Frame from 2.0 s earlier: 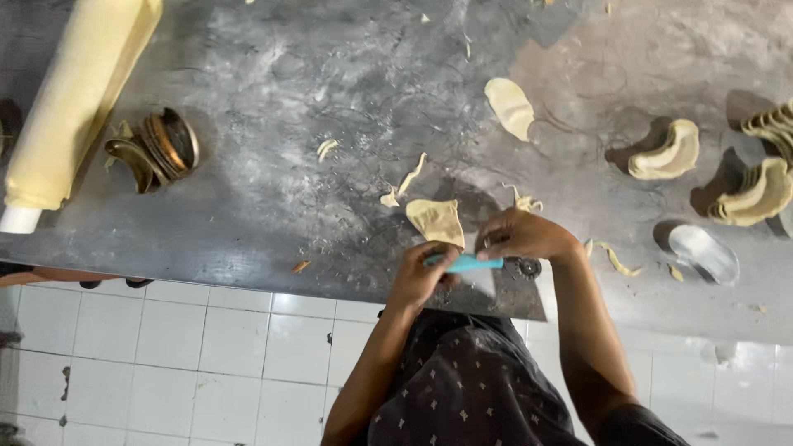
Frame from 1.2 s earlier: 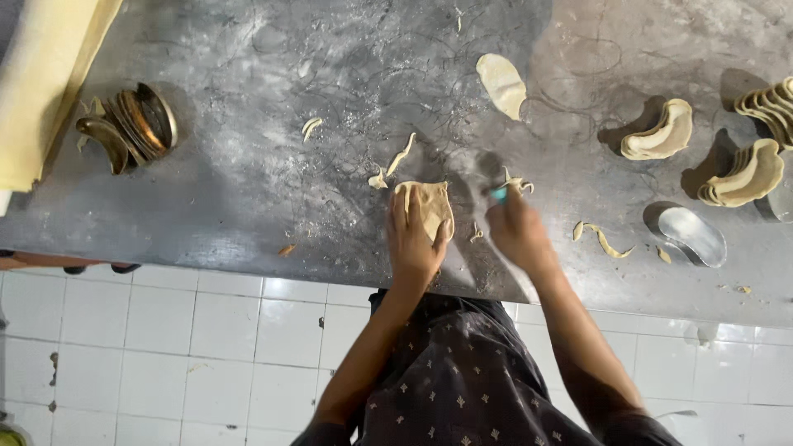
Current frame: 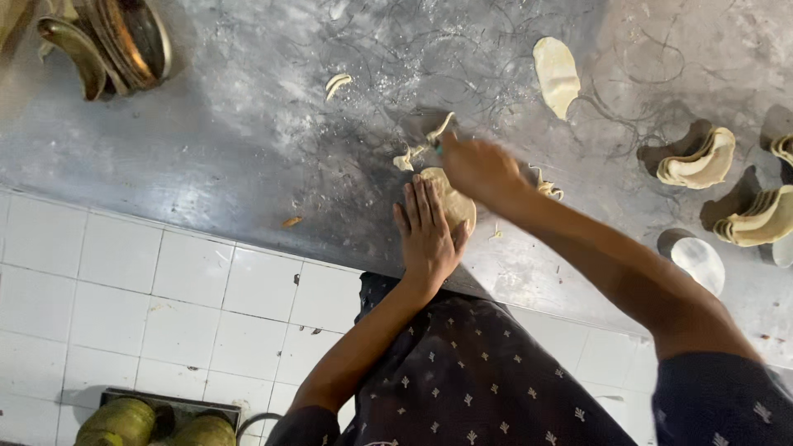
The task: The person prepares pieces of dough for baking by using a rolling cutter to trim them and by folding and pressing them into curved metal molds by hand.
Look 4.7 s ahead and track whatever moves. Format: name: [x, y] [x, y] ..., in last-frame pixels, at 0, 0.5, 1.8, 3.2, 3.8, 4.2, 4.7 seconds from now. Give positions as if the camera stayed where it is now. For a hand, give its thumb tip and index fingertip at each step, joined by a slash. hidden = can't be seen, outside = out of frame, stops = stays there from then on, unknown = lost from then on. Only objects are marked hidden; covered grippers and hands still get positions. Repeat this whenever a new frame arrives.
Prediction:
rolling cutter with turquoise handle: [439, 145] [521, 146] [527, 152] stops
flat oval dough piece: [451, 203] [454, 206] [456, 240] [539, 293] [460, 243] [457, 240] [462, 234]
curved metal mold: [77, 56] [77, 56] [77, 56] [475, 248] hidden hidden hidden
thin dough strip: [440, 128] [498, 86] stops
left hand: [467, 223]/[429, 183] [435, 182]/[428, 166] [342, 183]/[333, 173] [509, 264]/[509, 241] [437, 258]/[432, 258] [426, 257]/[419, 256] [432, 258]/[426, 255]
right hand: [441, 163]/[448, 155] [519, 171]/[526, 153] [459, 232]/[463, 235] [546, 295]/[536, 272] [478, 235]/[479, 222] [485, 228]/[479, 215] [492, 222]/[494, 210]

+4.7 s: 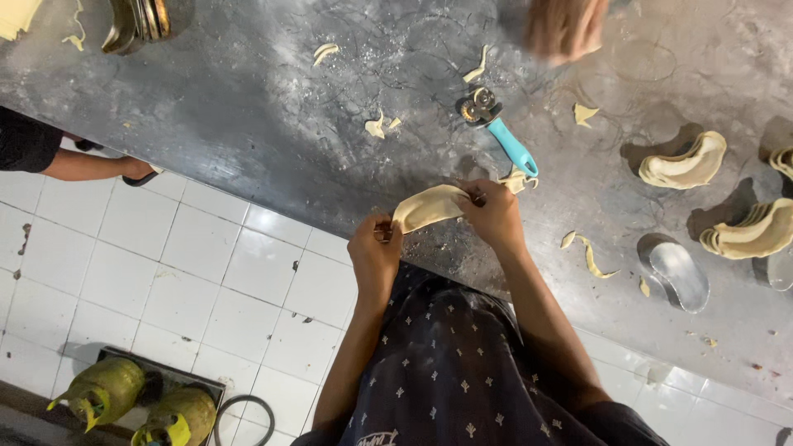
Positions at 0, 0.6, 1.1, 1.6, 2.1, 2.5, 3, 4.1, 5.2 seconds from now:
flat oval dough piece: [429, 206] [427, 202] [422, 202] [421, 198] [421, 199] [422, 197] [425, 193] [449, 195] [463, 214]
left hand: [395, 224]/[390, 221] [391, 220]/[384, 219] [383, 214]/[380, 213] [380, 212]/[379, 212] [388, 213]/[380, 212] [399, 211]/[386, 209] [403, 202]/[395, 204] [423, 198]/[426, 199] [454, 211]/[447, 204]
right hand: [461, 199]/[466, 189] [462, 204]/[468, 195] [457, 206]/[464, 200] [454, 197]/[461, 191] [452, 200]/[464, 189] [442, 197]/[460, 196] [445, 199]/[456, 193] [472, 195]/[479, 201] [480, 214]/[493, 225]

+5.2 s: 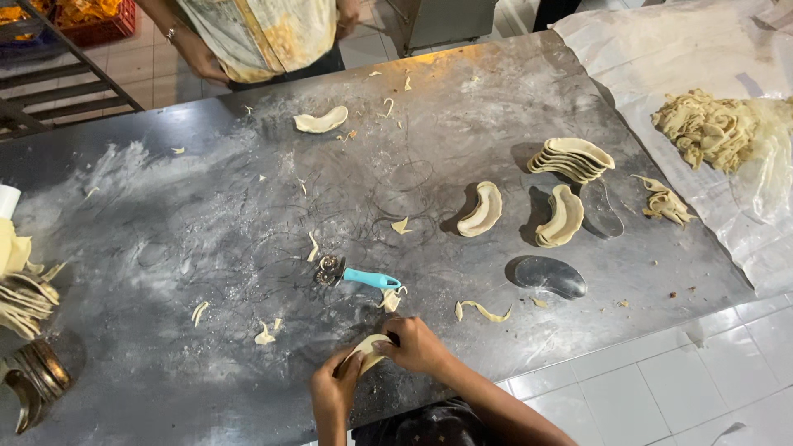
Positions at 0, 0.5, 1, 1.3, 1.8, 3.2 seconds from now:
flat oval dough piece: [368, 352] [364, 367] [366, 379] [366, 384] [372, 360] [382, 347]
left hand: [360, 355]/[357, 351] [355, 363]/[355, 358] [364, 364]/[364, 359] [366, 367]/[369, 360] [355, 365]/[361, 368] [366, 363]/[367, 349]
right hand: [378, 344]/[392, 345] [374, 354]/[391, 352] [374, 361]/[381, 356] [376, 363]/[392, 360] [389, 343]/[404, 345] [383, 341]/[409, 331]

